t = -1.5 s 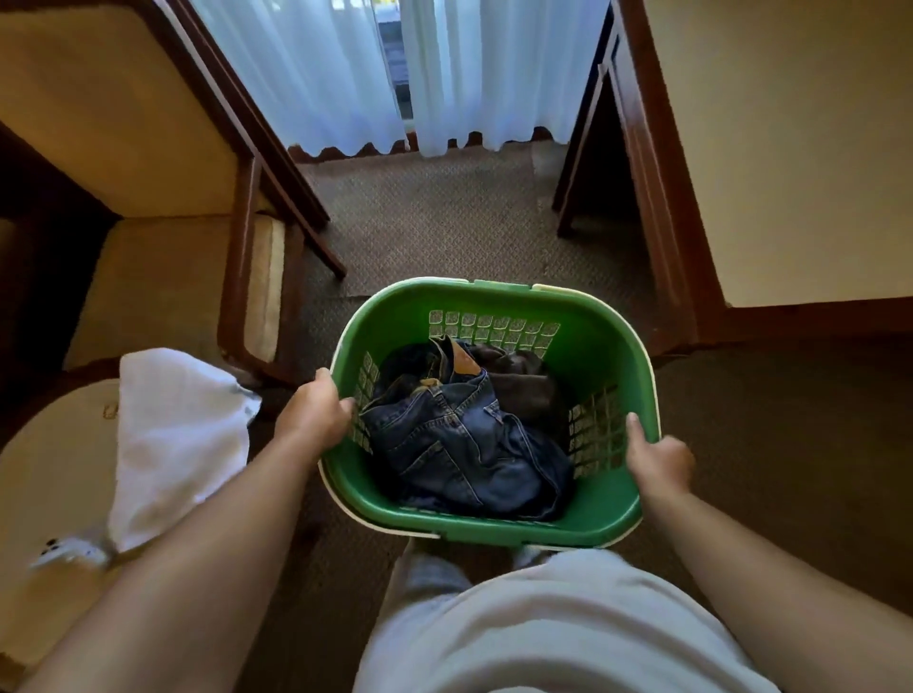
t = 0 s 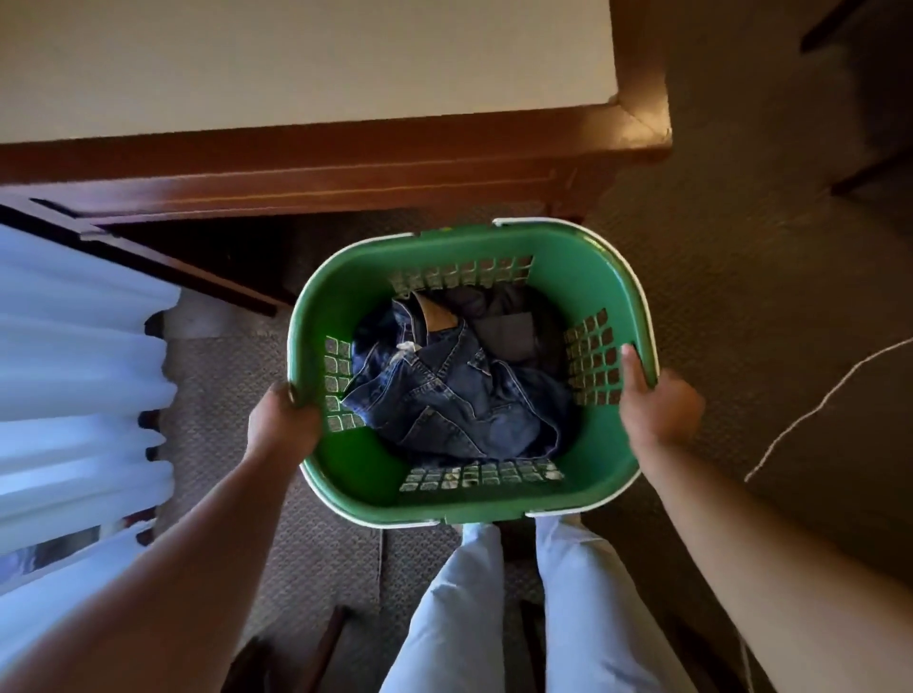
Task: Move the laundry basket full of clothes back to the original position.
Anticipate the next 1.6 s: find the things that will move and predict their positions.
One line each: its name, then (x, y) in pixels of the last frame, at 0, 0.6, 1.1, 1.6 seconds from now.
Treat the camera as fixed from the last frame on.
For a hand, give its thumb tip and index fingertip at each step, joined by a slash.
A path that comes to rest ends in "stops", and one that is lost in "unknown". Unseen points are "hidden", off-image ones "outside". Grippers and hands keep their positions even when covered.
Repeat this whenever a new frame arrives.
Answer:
left hand: (311, 407)/(302, 403) (377, 433)/(331, 375) (394, 511)/(412, 471) (430, 509)/(428, 450)
right hand: (633, 347)/(638, 395) (548, 404)/(603, 355) (546, 507)/(520, 470) (516, 513)/(515, 456)

